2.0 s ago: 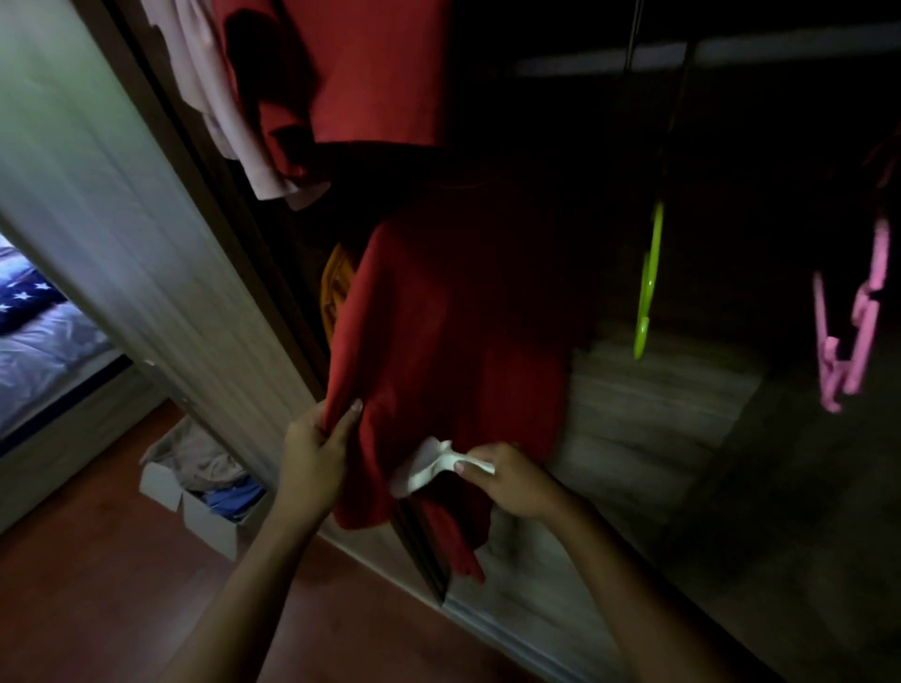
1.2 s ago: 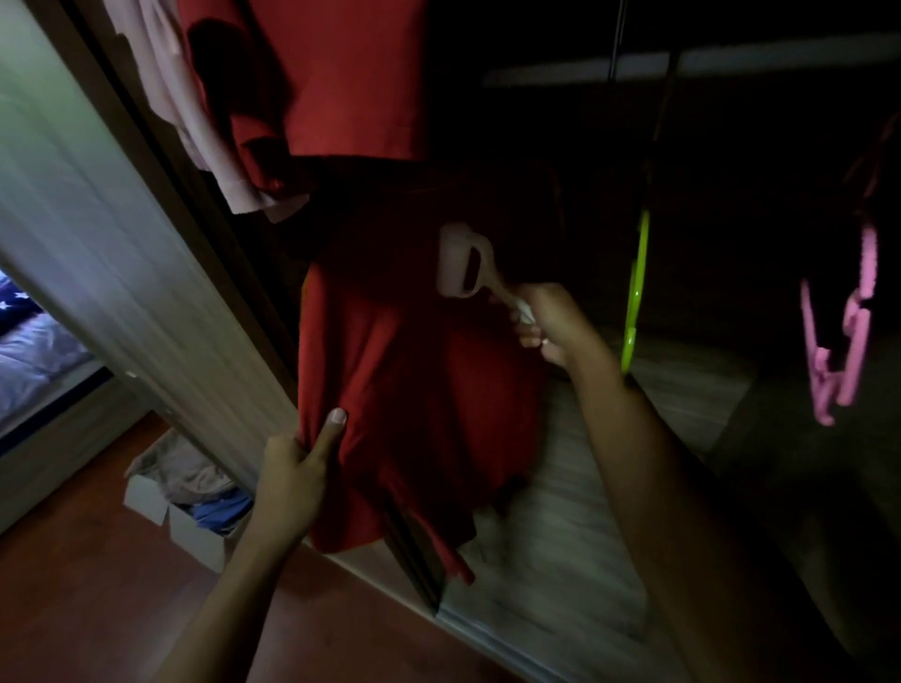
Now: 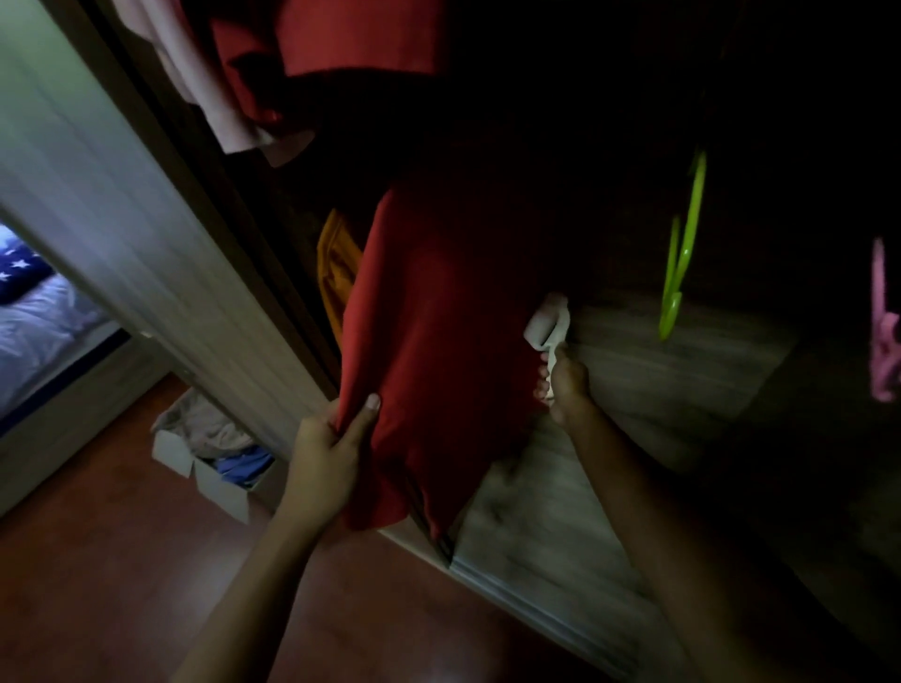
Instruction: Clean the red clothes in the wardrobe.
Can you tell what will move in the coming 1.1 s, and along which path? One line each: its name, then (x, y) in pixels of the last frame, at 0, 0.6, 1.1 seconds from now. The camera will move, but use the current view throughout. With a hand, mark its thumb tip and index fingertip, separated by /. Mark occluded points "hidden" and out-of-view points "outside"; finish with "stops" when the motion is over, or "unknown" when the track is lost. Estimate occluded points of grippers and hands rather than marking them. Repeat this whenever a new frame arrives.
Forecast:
white lint roller: (552, 335) (508, 523) outside
red long-sleeved top: (436, 345) (457, 382) (542, 451)
left hand: (373, 395)/(380, 430) (442, 437)/(445, 431) outside
right hand: (559, 345)/(538, 358) (518, 522)/(505, 547) outside

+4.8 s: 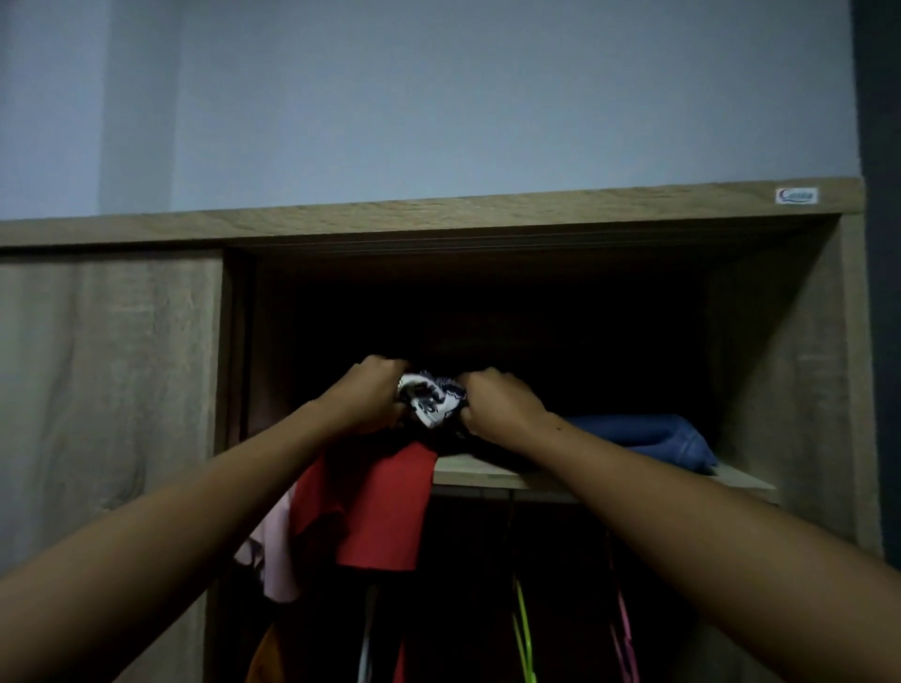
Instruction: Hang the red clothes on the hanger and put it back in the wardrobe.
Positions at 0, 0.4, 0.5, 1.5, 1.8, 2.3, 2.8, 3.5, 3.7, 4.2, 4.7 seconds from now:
black and white patterned garment: (431, 400) (547, 352) (576, 348) (599, 397) (608, 398) stops
red polo shirt with white trim: (369, 504) (369, 504) (369, 504) (369, 504) (362, 497) (355, 568) (363, 564) (357, 619) (364, 648) outside outside
left hand: (402, 404)/(404, 386) (518, 359)/(511, 305) (548, 356)/(543, 301) (470, 436)/(450, 417) (409, 431)/(401, 415) (426, 512)/(404, 516) (349, 419)/(343, 440) (398, 549)/(390, 530) (402, 646)/(389, 619) (324, 552)/(306, 523) (372, 546)/(412, 479)
right hand: (467, 405)/(465, 402) (574, 333)/(560, 313) (608, 328)/(592, 310) (580, 404)/(591, 399) (487, 448)/(494, 449) (428, 409)/(476, 422) (431, 405)/(435, 411) (480, 482)/(472, 497) (415, 499)/(427, 480) (455, 482)/(451, 486) (412, 539)/(399, 534)

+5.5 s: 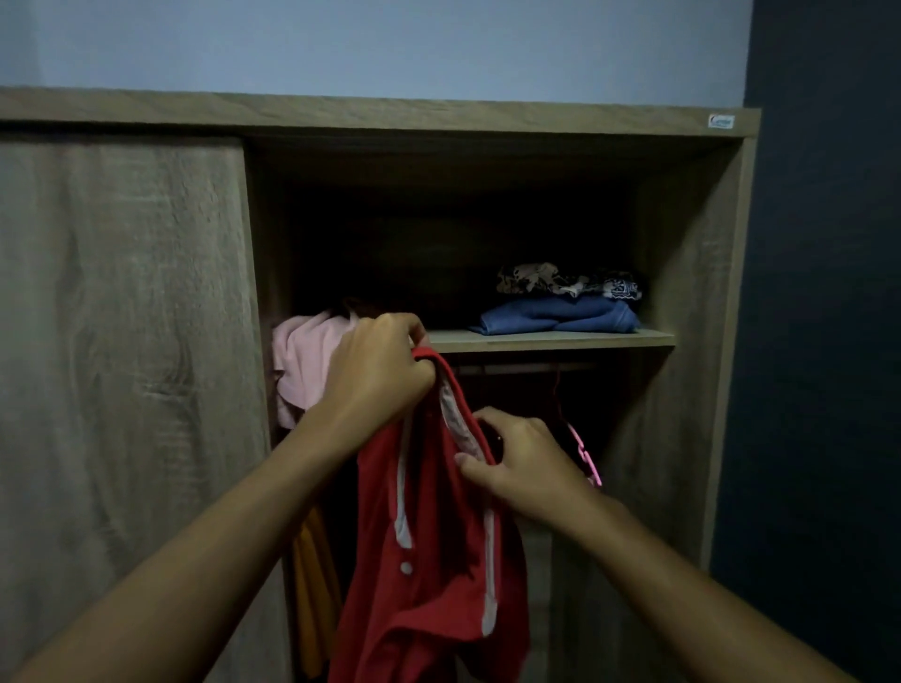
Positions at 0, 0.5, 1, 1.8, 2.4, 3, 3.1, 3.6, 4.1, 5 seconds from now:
red polo shirt with white trim: (429, 535) (442, 563) (399, 567) (438, 595) (476, 613) outside outside outside outside (463, 633)
green plastic hanger: (508, 465) (508, 465) (504, 458) (548, 479) (647, 500) (705, 398) (684, 418) (738, 527) (700, 523) (500, 445)
left hand: (417, 355)/(427, 350) (393, 418)/(389, 435) (402, 419)/(399, 440) (445, 429)/(437, 438) (487, 422)/(476, 435) (624, 421)/(596, 442) (647, 442)/(615, 459) (488, 497)/(516, 474) (514, 478)/(515, 470) (443, 399)/(403, 389)
right hand: (457, 455)/(459, 436) (491, 438)/(490, 463) (485, 440)/(502, 445) (564, 502)/(561, 510) (653, 508)/(645, 514) (719, 445)/(694, 485) (709, 479)/(713, 513) (851, 602)/(834, 572) (707, 494)/(700, 483) (477, 325)/(490, 337)

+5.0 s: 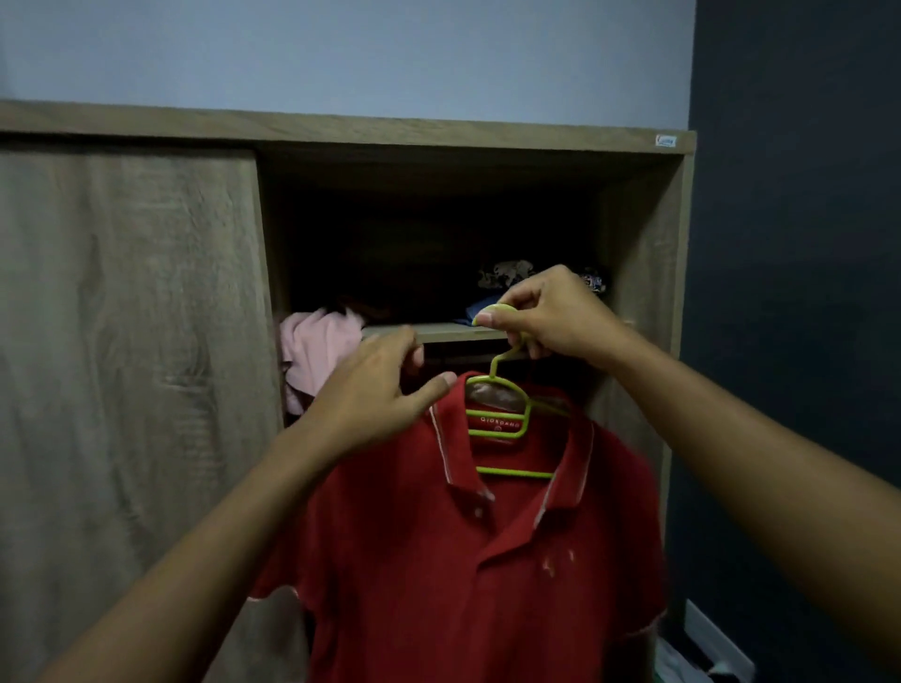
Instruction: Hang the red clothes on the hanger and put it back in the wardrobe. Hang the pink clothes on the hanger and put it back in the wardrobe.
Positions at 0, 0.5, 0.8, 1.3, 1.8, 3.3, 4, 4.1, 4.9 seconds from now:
red long-sleeved top: hidden hidden hidden (438, 538) (447, 518) (408, 508) stops
red polo shirt with white trim: (479, 556) (476, 550) (534, 564) (591, 554) (504, 500) (486, 501) stops
green plastic hanger: (500, 411) (472, 405) (496, 440) (517, 442) (485, 374) (492, 416) hidden hidden hidden
pink polo shirt: (317, 349) (317, 349) (317, 349) (317, 349) (317, 349) (361, 399) (404, 419) (413, 408) (513, 418)
left hand: (452, 375)/(415, 369) (424, 406)/(413, 427) (450, 435)/(434, 441) (434, 437)/(416, 442) (425, 446)/(405, 440) (374, 323)/(357, 314) (341, 328)/(347, 324) (305, 316)/(316, 299) (393, 347)/(387, 337)
right hand: (477, 313)/(488, 323) (566, 406)/(578, 421) (589, 401)/(605, 415) (564, 423)/(572, 446) (511, 401)/(506, 421) (422, 287)/(435, 309) (390, 309)/(389, 315) (410, 306)/(410, 313) unknown

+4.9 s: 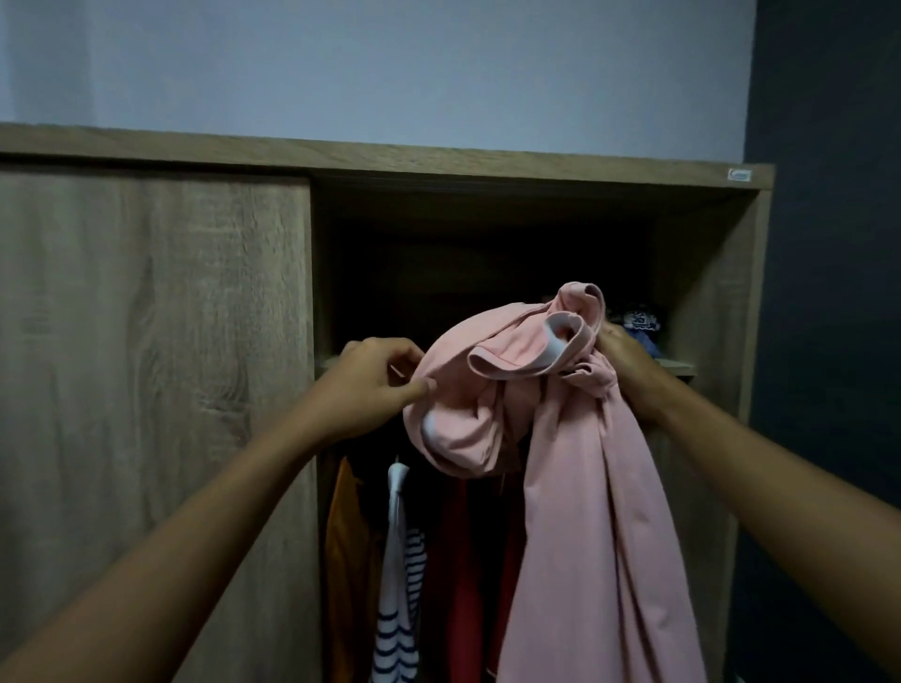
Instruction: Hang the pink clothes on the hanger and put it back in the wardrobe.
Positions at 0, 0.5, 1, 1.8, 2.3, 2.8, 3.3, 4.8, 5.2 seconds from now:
pink polo shirt: (570, 472) (547, 492) (476, 504) (441, 533) (501, 568) (500, 588) (522, 564) outside outside
left hand: (439, 384)/(433, 372) (444, 366)/(497, 339) (459, 310)/(455, 337) (459, 392)/(464, 386) (438, 398)/(439, 410) (500, 421)/(497, 449) (518, 418)/(511, 446) (642, 426)/(579, 463) (521, 420)/(553, 405)

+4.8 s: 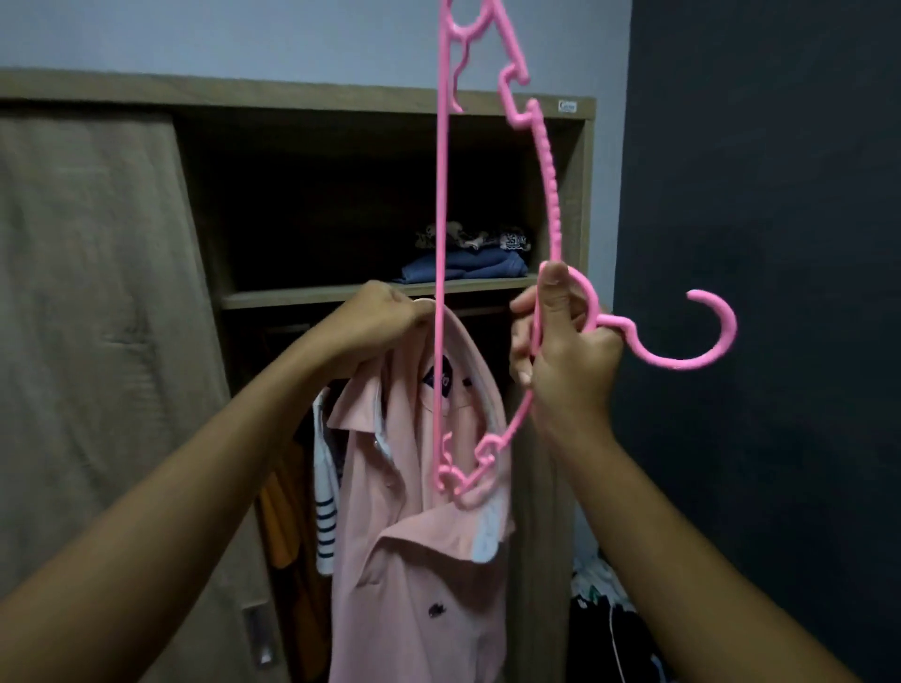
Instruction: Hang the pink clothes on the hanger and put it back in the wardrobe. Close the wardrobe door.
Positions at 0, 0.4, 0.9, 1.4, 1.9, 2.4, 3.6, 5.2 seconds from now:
red polo shirt with white trim: hidden hidden hidden hidden hidden hidden (413, 463) (444, 446)
pink polo shirt: (420, 521) (406, 500) (447, 511) (415, 541) (384, 545) (412, 536) (544, 500) (495, 462)
pink plastic hanger: (521, 296) (437, 333) (451, 384) (425, 391) (390, 379) (393, 340) (460, 386) (477, 329)
left hand: (446, 309)/(417, 345) (357, 312)/(382, 299) (309, 354)/(307, 345) (331, 363)/(312, 367) (344, 373)/(314, 386) (348, 351)/(320, 384) (403, 374)/(392, 383) (416, 366)/(399, 351)
right hand: (551, 269)/(520, 315) (458, 320)/(464, 357) (449, 395)/(473, 397) (458, 295)/(457, 311) (391, 281)/(392, 292) (388, 223)/(388, 227) (502, 370)/(504, 377) (456, 364)/(460, 358)

